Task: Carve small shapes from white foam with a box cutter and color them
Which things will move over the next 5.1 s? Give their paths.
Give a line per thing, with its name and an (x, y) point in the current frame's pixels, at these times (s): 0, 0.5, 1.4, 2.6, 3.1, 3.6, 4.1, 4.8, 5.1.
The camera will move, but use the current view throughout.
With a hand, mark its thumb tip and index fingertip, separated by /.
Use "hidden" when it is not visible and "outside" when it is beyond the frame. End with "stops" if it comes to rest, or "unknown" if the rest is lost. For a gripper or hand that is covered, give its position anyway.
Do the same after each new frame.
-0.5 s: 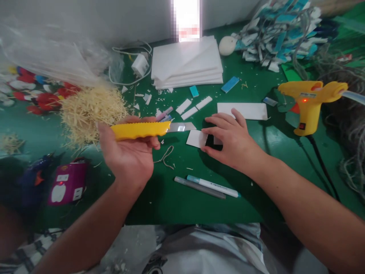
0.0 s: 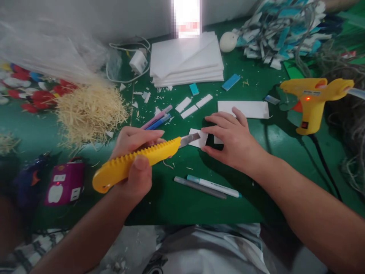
yellow box cutter: (148, 145) (154, 161) (159, 160) (160, 171) (140, 182) (143, 181) (156, 176) (163, 174) (163, 175)
right hand: (203, 144)/(200, 136) (204, 144)/(199, 135) (204, 143)/(199, 135) (202, 143)/(200, 135) (201, 144)/(203, 137) (206, 147)/(190, 130) (204, 144)/(191, 133) (205, 144)/(194, 137) (204, 143)/(194, 137)

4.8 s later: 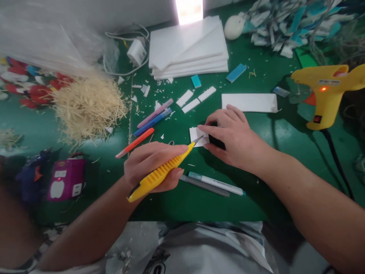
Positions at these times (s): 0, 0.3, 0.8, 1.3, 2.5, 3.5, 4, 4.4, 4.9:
yellow box cutter: (163, 171) (163, 172) (160, 178) (144, 189) (161, 169) (164, 168) (165, 169) (163, 171) (162, 174)
left hand: (181, 165)/(190, 152) (180, 165)/(191, 154) (178, 170)/(187, 160) (169, 175)/(174, 164) (180, 165)/(187, 151) (183, 164)/(191, 152) (181, 164)/(192, 152) (179, 164)/(189, 155) (177, 164)/(187, 153)
right hand: (208, 140)/(196, 132) (207, 139)/(196, 132) (207, 138)/(196, 132) (208, 138)/(197, 131) (212, 143)/(195, 122) (212, 139)/(194, 125) stops

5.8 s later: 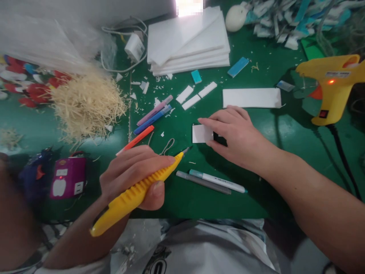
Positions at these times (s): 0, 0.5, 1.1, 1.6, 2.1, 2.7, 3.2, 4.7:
yellow box cutter: (139, 193) (143, 174) (156, 171) (162, 169) (164, 169) (165, 174) (165, 176) (163, 180)
left hand: (165, 175)/(172, 161) (158, 162)/(167, 150) (178, 166)/(183, 152) (183, 167)/(190, 152) (183, 167)/(194, 153) (187, 169)/(194, 157) (184, 172)/(191, 157) (189, 156)/(202, 152)
right hand: (210, 135)/(196, 122) (216, 142)/(197, 125) (207, 145)/(198, 129) (207, 142)/(200, 134) (207, 143)/(200, 135) (210, 143)/(200, 134) (209, 144)/(200, 134) (204, 143)/(201, 138)

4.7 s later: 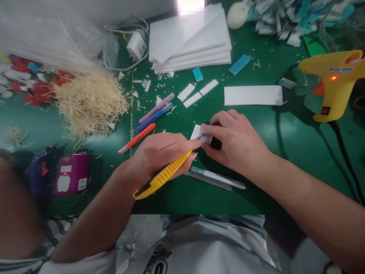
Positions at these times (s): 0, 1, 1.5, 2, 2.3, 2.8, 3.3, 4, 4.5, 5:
yellow box cutter: (165, 175) (161, 175) (150, 181) (155, 165) (157, 165) (159, 170) (154, 177) (156, 169) stops
left hand: (191, 152)/(203, 148) (189, 154)/(201, 151) (180, 157)/(193, 155) (188, 152)/(194, 146) (188, 151)/(194, 146) (189, 155)/(198, 147) (186, 156)/(193, 150) (187, 154)/(195, 148) stops

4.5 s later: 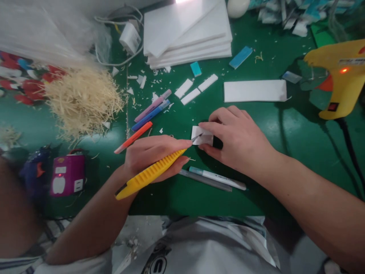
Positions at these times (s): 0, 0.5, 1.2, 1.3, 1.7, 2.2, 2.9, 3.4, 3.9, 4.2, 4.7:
yellow box cutter: (153, 172) (152, 173) (150, 176) (148, 177) (149, 176) (150, 182) (145, 187) (141, 192) (130, 198) (150, 177) (154, 170)
left hand: (187, 156)/(196, 148) (185, 155)/(195, 148) (184, 158)/(195, 151) (183, 157)/(194, 152) (185, 156)/(195, 150) (182, 156)/(190, 150) (180, 157)/(188, 153) (179, 158)/(187, 154) (173, 160)/(184, 157) (184, 155)/(191, 149) (187, 154)/(194, 148)

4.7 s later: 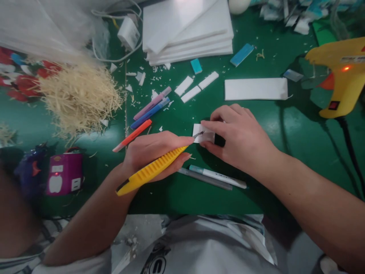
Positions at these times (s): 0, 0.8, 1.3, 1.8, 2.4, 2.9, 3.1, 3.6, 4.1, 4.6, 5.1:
yellow box cutter: (154, 168) (128, 184) (139, 177) (144, 185) (152, 186) (156, 184) (156, 185) (155, 185) (159, 189) (157, 190) (157, 191)
left hand: (187, 152)/(194, 146) (164, 149)/(179, 140) (174, 151)/(182, 141) (180, 155)/(186, 149) (189, 160)/(193, 151) (191, 159)/(198, 155) (190, 159)/(198, 157) (190, 159)/(197, 156) (194, 158)/(198, 155) (192, 159)/(200, 156) (191, 161)/(199, 159)
right hand: (206, 137)/(202, 132) (207, 136)/(202, 126) (207, 142)/(198, 123) (206, 142)/(198, 124) (204, 143)/(199, 130) stops

